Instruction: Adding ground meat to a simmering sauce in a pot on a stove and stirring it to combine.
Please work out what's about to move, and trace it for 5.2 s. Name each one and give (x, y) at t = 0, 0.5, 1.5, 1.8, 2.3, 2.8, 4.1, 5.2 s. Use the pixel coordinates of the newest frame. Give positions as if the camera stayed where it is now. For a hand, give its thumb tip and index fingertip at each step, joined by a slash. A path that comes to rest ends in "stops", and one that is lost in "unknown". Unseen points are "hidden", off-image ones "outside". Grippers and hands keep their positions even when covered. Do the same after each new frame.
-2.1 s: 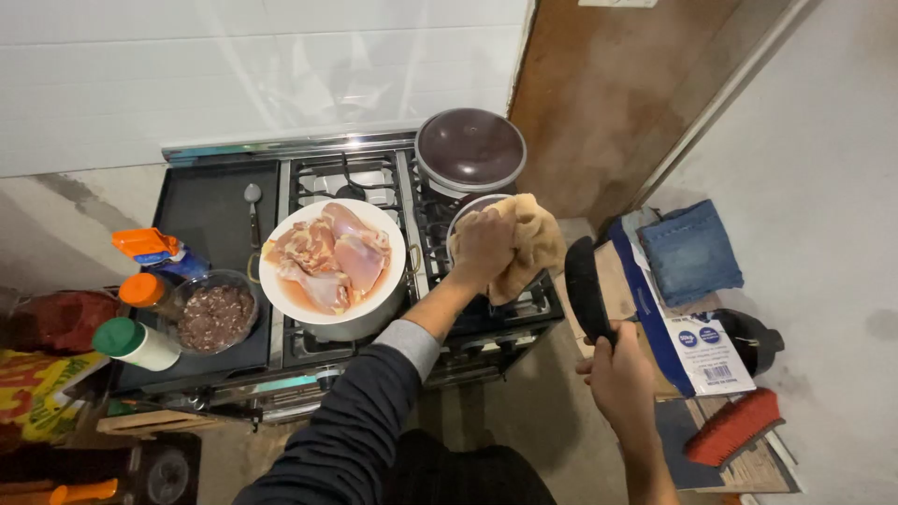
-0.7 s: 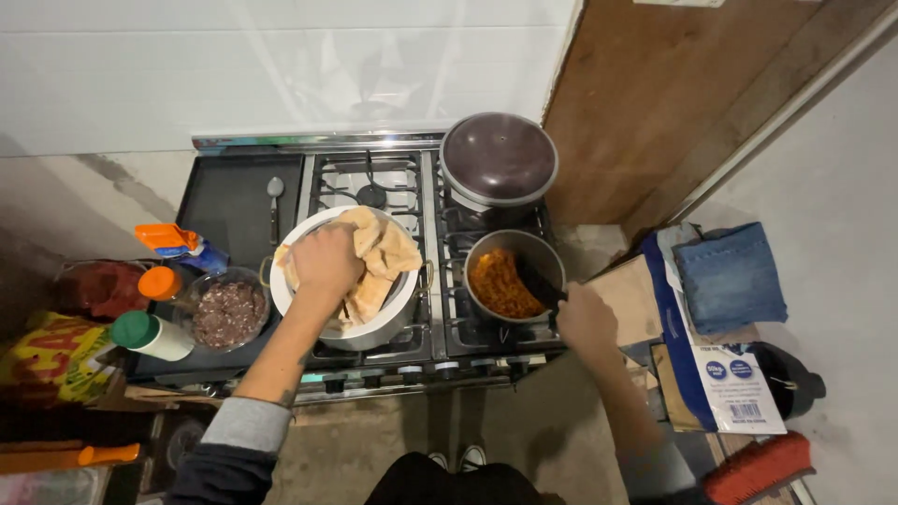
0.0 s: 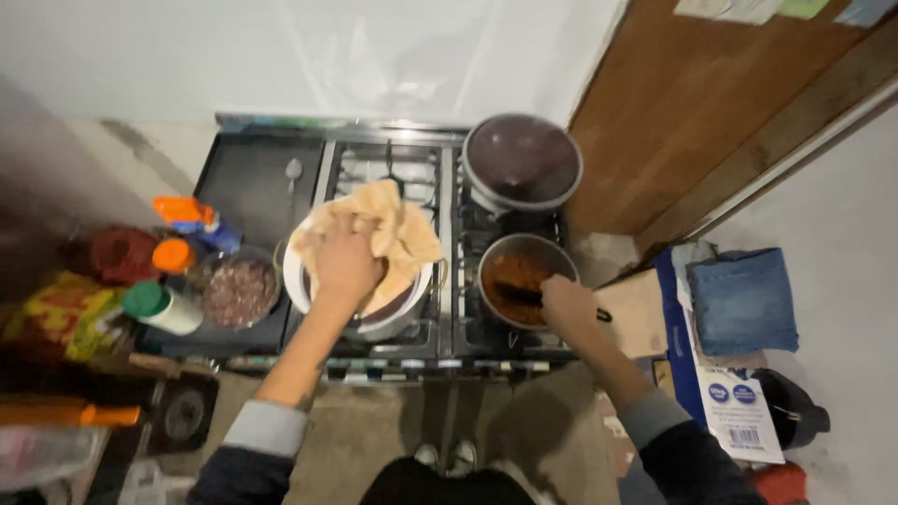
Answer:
peach kitchen towel: (382, 238) (372, 254) (363, 277) (344, 288) stops
black cooking spoon: (522, 295) (537, 290) (550, 303) (537, 308) (526, 297) (521, 297) (524, 314) hidden
clear plastic bowl: (237, 289) (237, 289) (237, 289) (237, 289) (237, 289) (237, 289) (231, 317) (338, 378)
left hand: (371, 255)/(364, 217) (356, 278)/(360, 234) (390, 329)/(350, 258) (370, 343)/(330, 295) (370, 380)/(342, 347) (375, 411)/(363, 383) (211, 340)/(207, 332) (237, 414)/(275, 363)
right hand: (544, 308)/(548, 305) (556, 302)/(561, 303) (554, 306)/(558, 300) (549, 304)/(552, 298) (549, 298)/(561, 301) (544, 315)/(543, 304) (548, 319)/(547, 316) (540, 281)/(541, 282)

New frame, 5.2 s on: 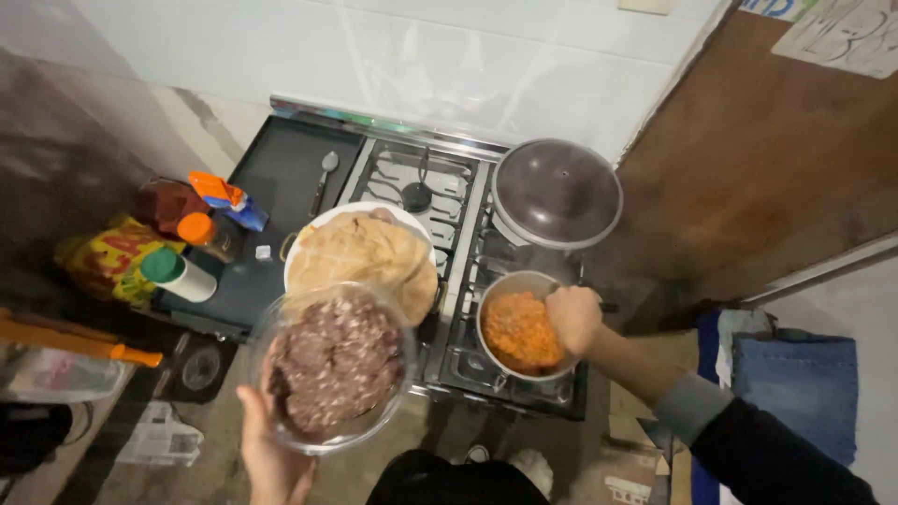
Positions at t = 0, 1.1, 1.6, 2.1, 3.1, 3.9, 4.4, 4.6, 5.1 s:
black cooking spoon: hidden (582, 337) (690, 386) (697, 390) (670, 384) (540, 343) (551, 324) (530, 336) (535, 328)
clear plastic bowl: (334, 368) (511, 278) (535, 286) (539, 288) (546, 256) (497, 281) (510, 280) (519, 285) (515, 268)
left hand: (227, 386)/(278, 340) (480, 280)/(477, 249) (511, 280)/(518, 245) (522, 284)/(534, 250) (529, 287)/(559, 249) (480, 293)/(483, 257) (494, 297)/(504, 260) (504, 302)/(515, 265) (501, 286)/(503, 248)
right hand: (564, 304)/(565, 305) (609, 354)/(596, 339) (608, 339)/(597, 310) (620, 347)/(607, 314) (595, 346)/(590, 344) (569, 352)/(570, 355) (578, 340)/(577, 342) (561, 351)/(562, 351) (561, 341)/(565, 341)

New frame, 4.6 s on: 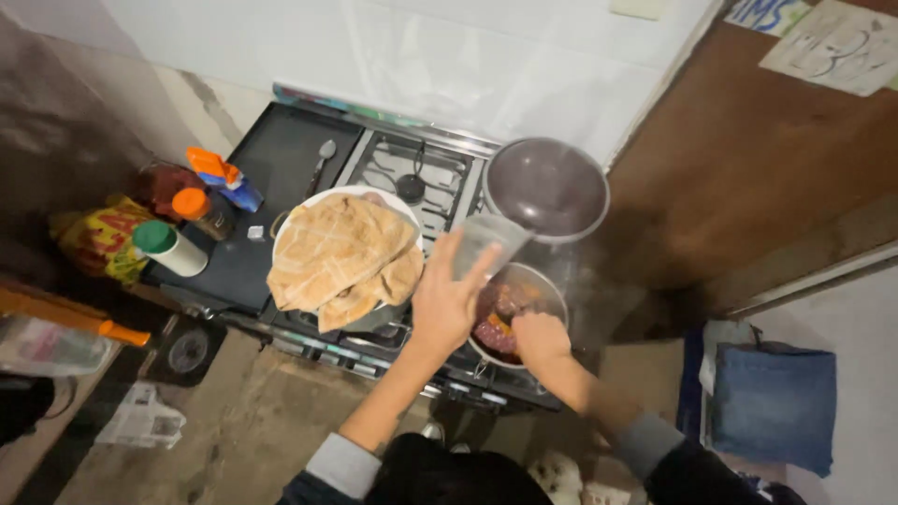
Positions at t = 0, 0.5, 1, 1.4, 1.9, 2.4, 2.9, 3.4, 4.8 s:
peach kitchen towel: (341, 257) (341, 257) (341, 257) (341, 257) (341, 257) (341, 257) (348, 238) (175, 194) (495, 385)
black cooking spoon: (505, 311) (510, 303) (503, 324) (495, 308) (515, 297) (516, 290) (529, 286) stops
clear plastic bowl: (485, 250) (485, 234) (414, 209) (182, 246) (230, 269) (238, 269) stops
left hand: (471, 267)/(481, 230) (468, 251)/(471, 214) (335, 209)/(353, 196) (139, 273)/(143, 265) (207, 284)/(185, 290) (222, 283)/(185, 272) (351, 236)/(333, 206) (127, 215)/(124, 216) (494, 366)/(490, 357)
right hand: (534, 327)/(535, 326) (533, 316)/(537, 316) (523, 331)/(537, 330) (511, 313)/(522, 316) (530, 310)/(539, 310) (538, 312)/(547, 307) (546, 298)/(556, 302) (563, 291)/(562, 286) (548, 295)/(562, 295)

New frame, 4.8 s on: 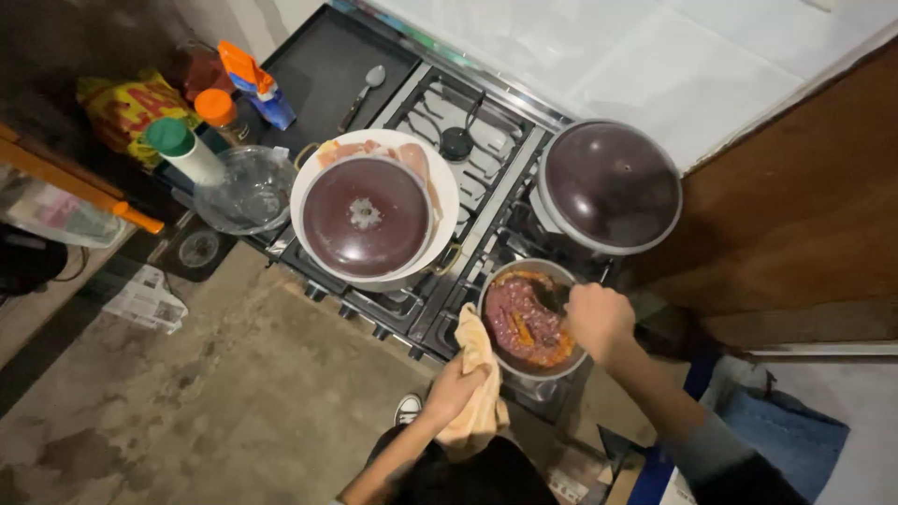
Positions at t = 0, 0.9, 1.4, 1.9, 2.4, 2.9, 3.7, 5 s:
black cooking spoon: (551, 297) (540, 315) (528, 335) (537, 330) (538, 304) (534, 321) (527, 326) (534, 317)
right hand: (564, 312)/(579, 317) (551, 326)/(568, 330) (541, 354)/(553, 352) (547, 346)/(565, 341) (559, 316)/(569, 317) (552, 341)/(570, 343) (543, 353)/(563, 348) (546, 337)/(565, 336)

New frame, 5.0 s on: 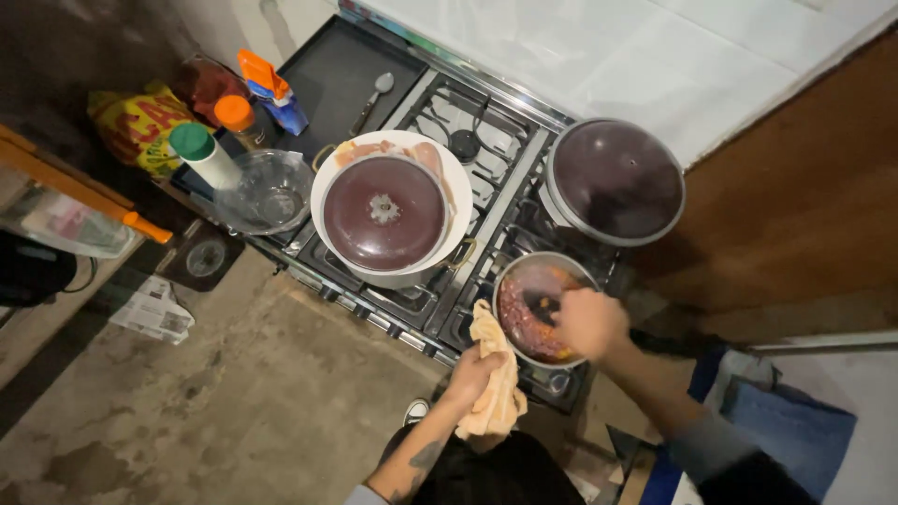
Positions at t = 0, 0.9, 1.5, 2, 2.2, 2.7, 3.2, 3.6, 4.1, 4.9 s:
black cooking spoon: (544, 307) (559, 303) (558, 330) (544, 320) (565, 313) (548, 292) (540, 332) (532, 329) (537, 314) (519, 292)
right hand: (557, 326)/(574, 324) (571, 326)/(579, 321) (563, 344)/(579, 331) (568, 331)/(571, 335) (580, 318)/(583, 318) (559, 320)/(568, 315) (549, 344)/(564, 340) (553, 341)/(560, 339) (552, 333)/(565, 328) (520, 297)/(541, 298)

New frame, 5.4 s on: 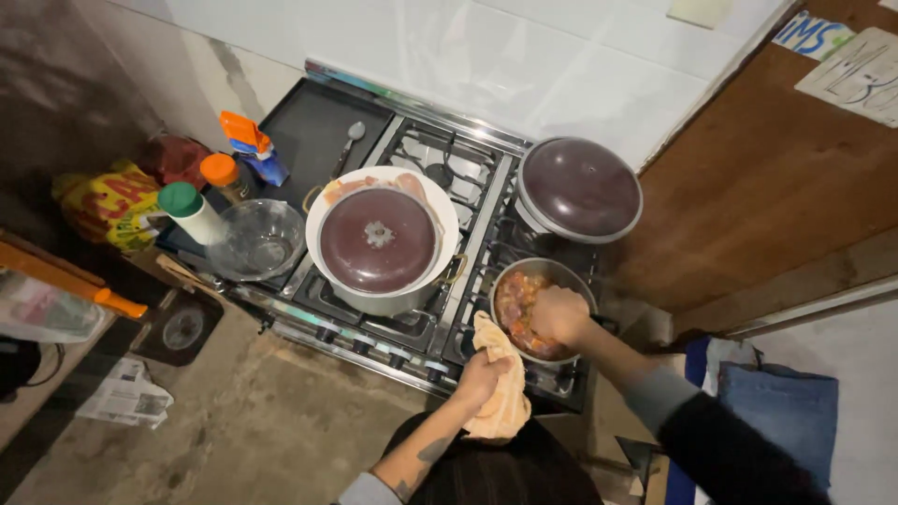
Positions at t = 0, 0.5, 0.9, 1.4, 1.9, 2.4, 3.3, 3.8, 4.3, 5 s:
black cooking spoon: (533, 306) (520, 303) (534, 308) (535, 311) (578, 317) (555, 326) (541, 330) (538, 332) (535, 342) (563, 316)
right hand: (542, 307)/(554, 305) (539, 315)/(546, 310) (551, 316)/(559, 308) (560, 325)/(572, 319) (577, 311)/(596, 311) (564, 337)/(566, 341) (557, 343)/(559, 341) (556, 338)/(559, 339) (558, 347)/(563, 345) (575, 322)/(580, 322)

